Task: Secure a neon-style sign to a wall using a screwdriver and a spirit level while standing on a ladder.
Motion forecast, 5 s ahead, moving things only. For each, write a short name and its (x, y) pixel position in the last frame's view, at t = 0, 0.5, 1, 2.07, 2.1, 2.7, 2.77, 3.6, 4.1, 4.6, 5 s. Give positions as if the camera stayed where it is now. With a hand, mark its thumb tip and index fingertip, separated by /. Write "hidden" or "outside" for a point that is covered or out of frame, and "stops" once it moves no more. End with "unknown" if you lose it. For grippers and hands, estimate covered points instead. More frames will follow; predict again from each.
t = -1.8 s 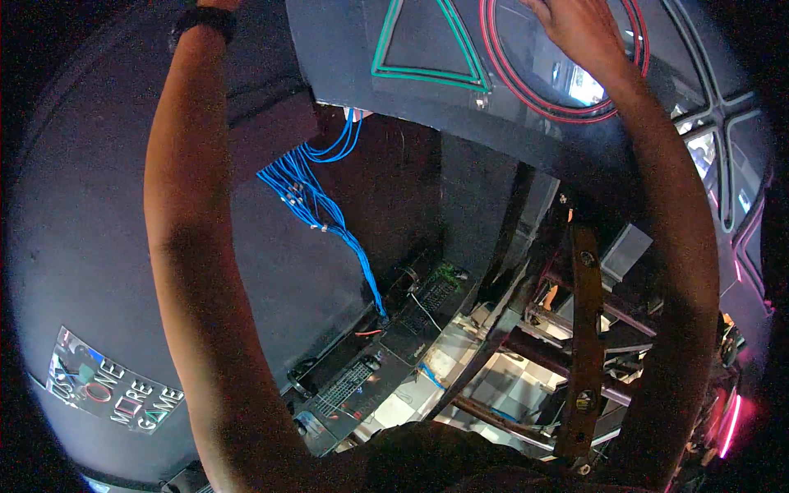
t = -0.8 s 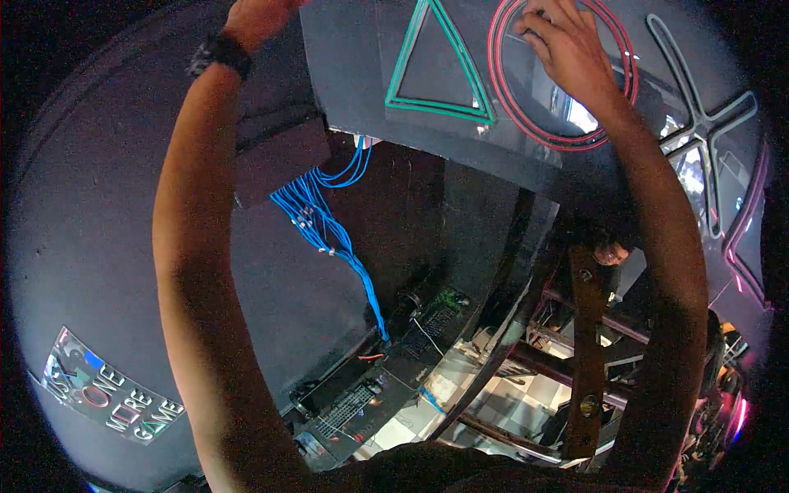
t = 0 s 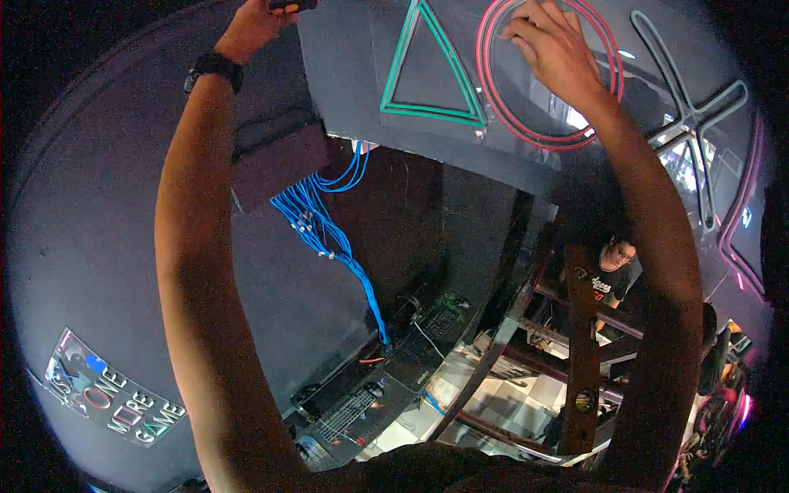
black and yellow screwdriver: (293, 5) (306, 9) (299, 4) (319, 3) outside (326, 7) outside (312, 5) outside (321, 6) (324, 2)
left hand: (289, 4)/outside (300, 8)/outside (277, 11)/outside outside (301, 3)/(301, 2) (307, 10)/outside (253, 12)/outside (279, 8)/outside (305, 4)/outside outside outside
right hand: (518, 44)/(515, 33) (526, 42)/(520, 31) (519, 45)/(512, 36) (531, 46)/(525, 38) (527, 46)/(521, 38) (527, 47)/(521, 40) (511, 36)/(505, 29) (511, 43)/(507, 37) (517, 50)/(515, 45) (527, 53)/(525, 52) (528, 47)/(524, 45)

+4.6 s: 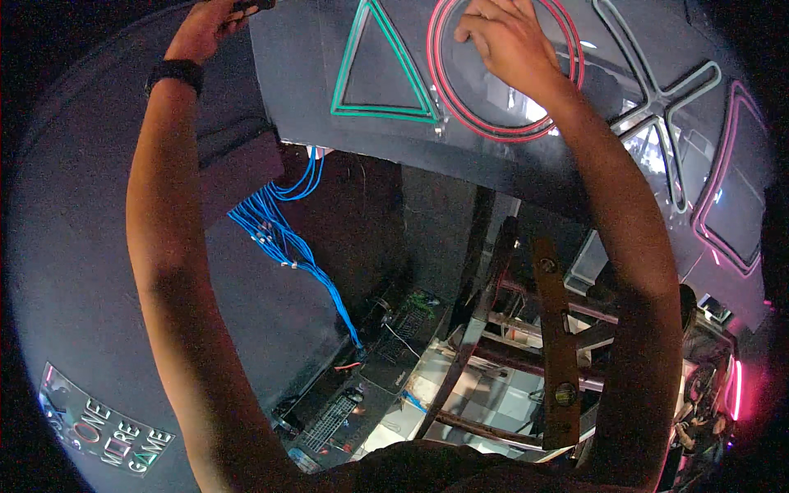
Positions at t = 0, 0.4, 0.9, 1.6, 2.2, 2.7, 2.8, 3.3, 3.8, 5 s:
left hand: outside outside (242, 7)/outside outside (252, 1)/outside (254, 7)/(240, 2) (251, 7)/outside (250, 4)/(231, 1) outside outside

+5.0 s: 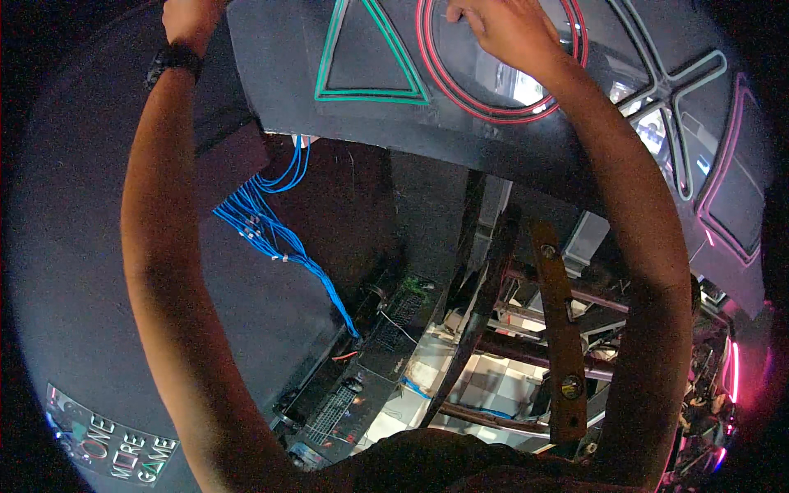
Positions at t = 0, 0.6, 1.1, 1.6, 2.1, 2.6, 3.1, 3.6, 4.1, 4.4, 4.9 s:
black and yellow screwdriver: hidden hidden hidden outside outside outside outside outside outside outside (253, 1)
left hand: outside outside outside outside outside outside (225, 10)/(217, 1) (238, 9)/outside (246, 7)/outside (244, 5)/outside (249, 7)/outside

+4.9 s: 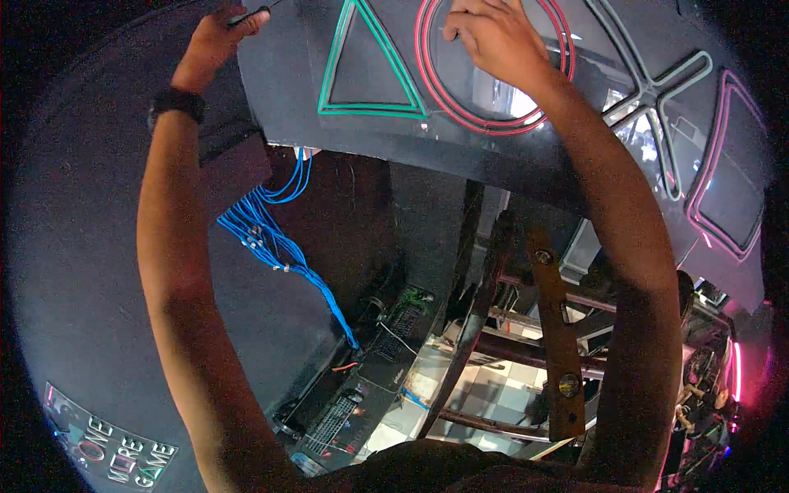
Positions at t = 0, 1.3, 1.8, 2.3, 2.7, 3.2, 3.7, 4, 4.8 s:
black and yellow screwdriver: (254, 15) (323, 0) hidden hidden hidden hidden hidden hidden hidden
left hand: (251, 21)/(245, 4) (315, 6)/(348, 3) outside outside outside outside outside stops
right hand: (466, 34)/(459, 33) (324, 22)/outside outside outside outside outside outside (214, 8)/outside (217, 7)/outside

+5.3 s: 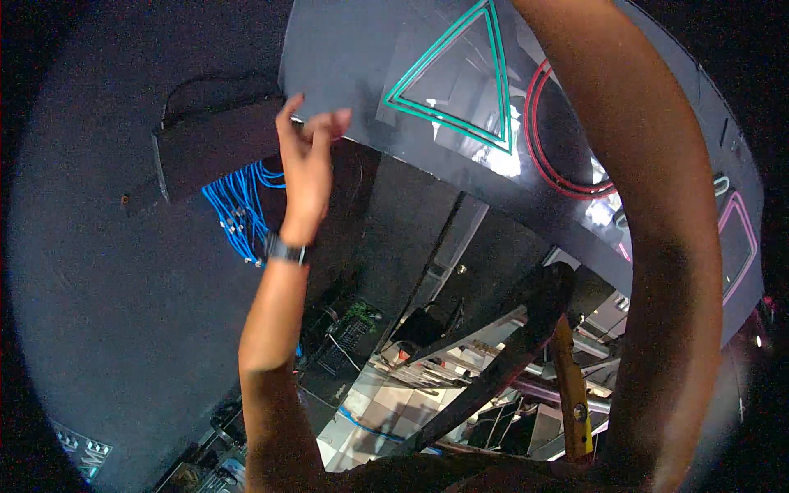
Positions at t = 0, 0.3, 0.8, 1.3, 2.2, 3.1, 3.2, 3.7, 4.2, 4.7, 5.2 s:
black and yellow screwdriver: hidden hidden hidden outside outside (635, 389) (626, 370) (646, 365) (693, 338) (714, 321) (705, 340)
thin sign power wire: hidden hidden hidden (651, 341) (651, 341) (651, 341) (651, 341) (660, 338) (686, 326) (710, 313) (708, 327)
small dark screw: hidden hidden hidden hidden hidden (615, 443) (619, 440) (662, 388) (680, 358) (693, 344) hidden
left hand: (328, 116)/(309, 97) (419, 295)/(399, 258) (460, 451)/(437, 469) (498, 354)/(490, 339) (535, 427)/(521, 414) (603, 444)/(623, 441) (612, 439)/(628, 436) (659, 387)/(667, 384) (679, 356)/(682, 353) (691, 345)/(694, 342) (697, 321)/(702, 322)
right hand: outside outside (722, 374)/(743, 357) outside (563, 488)/(560, 491) (624, 387)/(627, 379) (616, 370)/(619, 361) (635, 361)/(635, 359) (685, 333)/(687, 334) (711, 316)/(711, 319) (702, 326)/(703, 326)

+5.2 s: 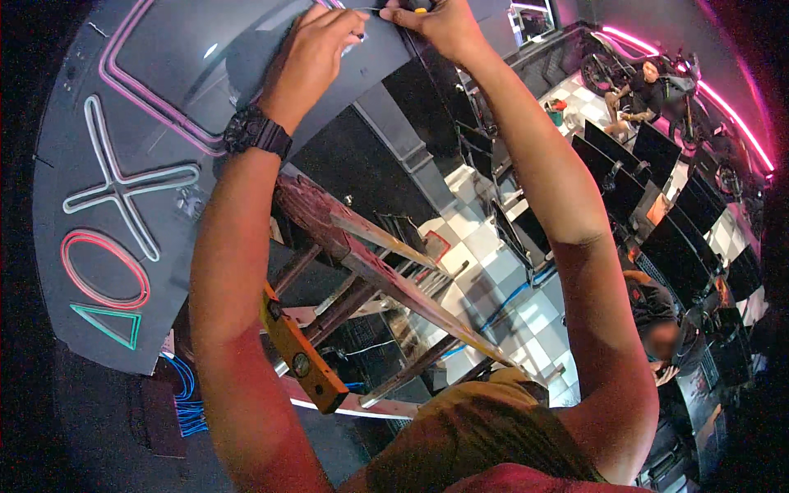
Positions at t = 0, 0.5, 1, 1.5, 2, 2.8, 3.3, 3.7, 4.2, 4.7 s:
black and yellow screwdriver: (418, 5) (406, 23) (410, 15) (402, 12) (397, 10) (460, 43) (442, 35) (440, 35) (437, 37) (421, 38)
thin sign power wire: (374, 10) (365, 33) (396, 67) (396, 64) (396, 66) (392, 84) stops
left hand: (350, 37)/(358, 25) (363, 31)/(362, 22) (367, 41)/(371, 9) (364, 40)/(370, 18) (368, 41)/(370, 22) (366, 39)/(365, 31) (366, 39)/(366, 32) (367, 34)/(364, 27) (368, 33)/(371, 24) (364, 33)/(366, 30)
right hand: (380, 16)/(385, 12) (375, 35)/(385, 33) (384, 40)/(384, 34) (378, 41)/(379, 34) (373, 40)/(380, 35) (500, 66)/(487, 38) (482, 49)/(457, 23) (485, 51)/(455, 23) (483, 51)/(453, 23) (467, 50)/(453, 18)

